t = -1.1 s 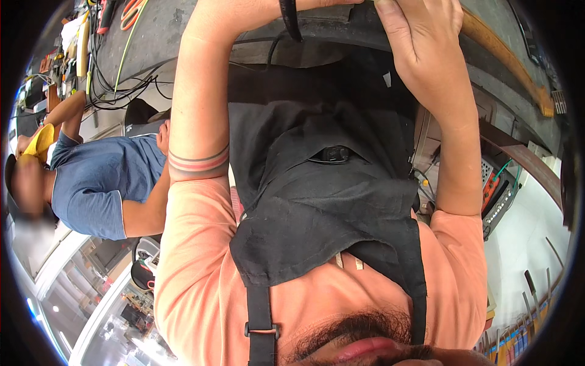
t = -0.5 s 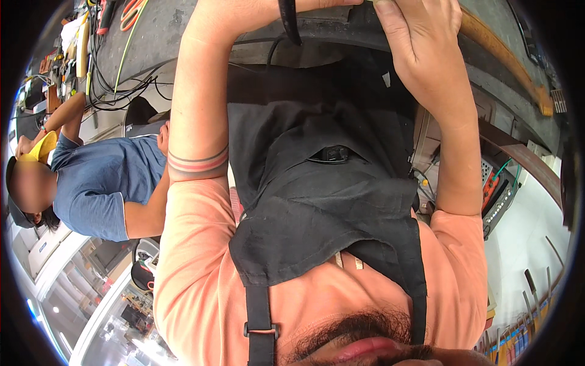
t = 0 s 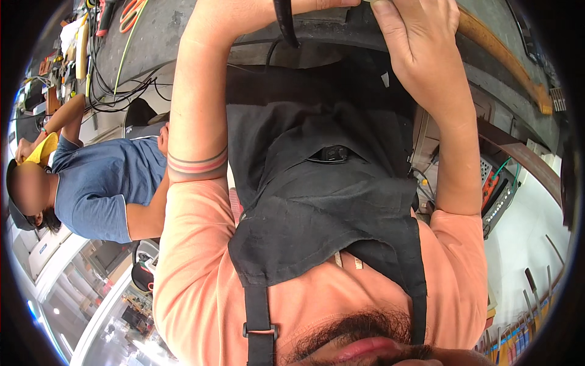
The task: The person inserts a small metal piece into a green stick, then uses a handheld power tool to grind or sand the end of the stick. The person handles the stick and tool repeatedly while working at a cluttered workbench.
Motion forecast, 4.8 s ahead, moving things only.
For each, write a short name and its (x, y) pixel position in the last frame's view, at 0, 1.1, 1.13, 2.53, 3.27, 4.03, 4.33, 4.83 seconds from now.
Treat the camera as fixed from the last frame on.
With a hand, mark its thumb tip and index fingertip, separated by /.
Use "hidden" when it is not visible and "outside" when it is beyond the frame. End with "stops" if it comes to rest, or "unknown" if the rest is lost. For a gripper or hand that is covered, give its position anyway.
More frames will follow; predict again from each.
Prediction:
right hand: (388, 3)/outside (389, 4)/outside (388, 4)/outside (387, 5)/outside (432, 38)/(445, 8) (360, 111)/(349, 92) (361, 110)/(351, 93) (356, 121)/(341, 108)

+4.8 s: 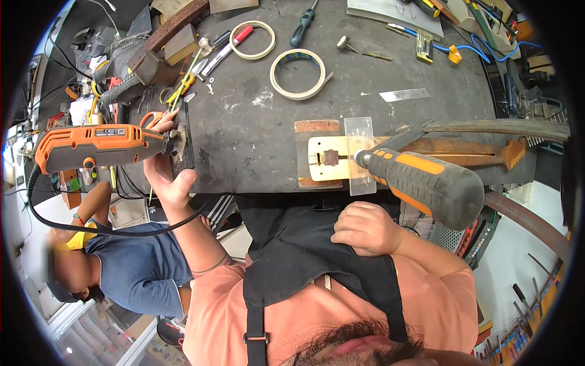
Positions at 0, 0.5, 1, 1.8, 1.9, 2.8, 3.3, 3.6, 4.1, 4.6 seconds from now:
orange and grey rotary tool with base plate: (106, 146) (116, 139) (122, 140) (140, 149) (141, 155) (153, 183) (129, 194) (89, 272) (161, 289) (172, 244)
left hand: (195, 171)/(167, 120) (204, 151)/(172, 112) (212, 145)/(177, 109) (172, 228)/(195, 148) (168, 237)/(201, 156) (212, 263)/(228, 191) (147, 231)/(142, 194) (77, 297)/(80, 245) (174, 312)/(158, 256) (217, 283)/(169, 228)
right hand: (348, 238)/(337, 238) (326, 232)/(313, 227) (326, 228)/(312, 221) (307, 257)/(293, 264) (293, 260)/(275, 273) (128, 191)/(134, 144) (103, 213)/(98, 154) (116, 279)/(71, 262) (185, 281)/(143, 306) (171, 250)/(155, 217)

